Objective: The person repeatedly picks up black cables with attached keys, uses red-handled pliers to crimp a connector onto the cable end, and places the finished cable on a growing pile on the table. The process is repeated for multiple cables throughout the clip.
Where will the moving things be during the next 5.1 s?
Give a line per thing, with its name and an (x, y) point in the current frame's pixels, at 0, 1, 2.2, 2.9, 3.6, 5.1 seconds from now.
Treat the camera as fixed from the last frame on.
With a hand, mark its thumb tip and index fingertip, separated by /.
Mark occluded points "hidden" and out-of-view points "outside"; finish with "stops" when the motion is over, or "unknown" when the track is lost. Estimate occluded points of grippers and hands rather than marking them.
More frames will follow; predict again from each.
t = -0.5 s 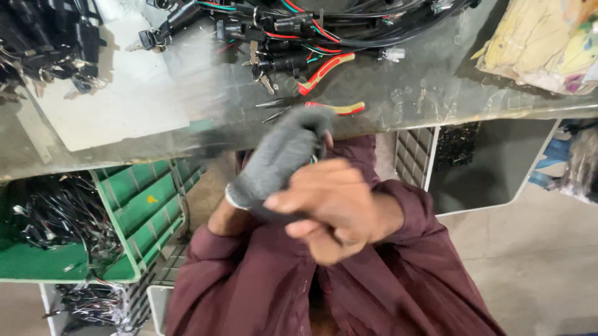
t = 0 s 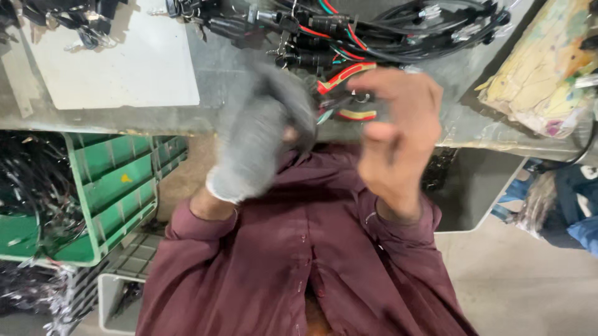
red and yellow handled pliers: (331, 95) (331, 95) (331, 95) (331, 95) (331, 95) (328, 131)
black cable with key switch: (308, 126) (293, 107) (305, 109) (296, 139) (285, 98) (302, 127)
left hand: (309, 132)/(316, 124) (283, 106)/(300, 85) (309, 137)/(305, 108) (311, 161)/(319, 141) (285, 111)/(289, 83) (309, 151)/(294, 100)
right hand: (334, 154)/(345, 131) (336, 118)/(330, 101) (325, 129)/(318, 109) (315, 156)/(300, 144) (293, 153)/(326, 95) (318, 134)/(329, 121)

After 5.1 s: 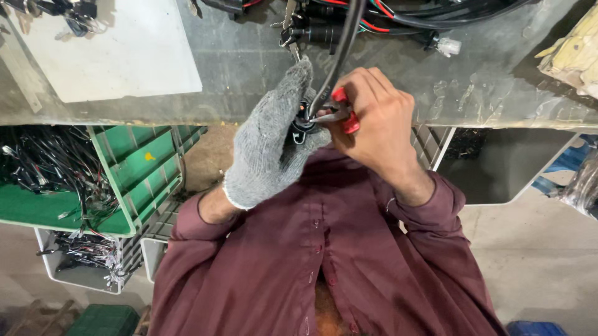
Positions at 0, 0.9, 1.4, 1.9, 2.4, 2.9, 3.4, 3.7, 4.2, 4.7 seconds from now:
red and yellow handled pliers: (342, 112) (351, 126) (332, 64) stops
black cable with key switch: (313, 107) (329, 133) hidden hidden hidden hidden hidden hidden hidden hidden
black cable with key switch: hidden hidden hidden (307, 21) (338, 106) (326, 119) (333, 113) (396, 217) (329, 103) (317, 110)
left hand: (322, 133)/(301, 77) (319, 170)/(333, 104) unknown
right hand: (333, 111)/(345, 97) (308, 114)/(334, 97) (333, 48)/(379, 8) unknown

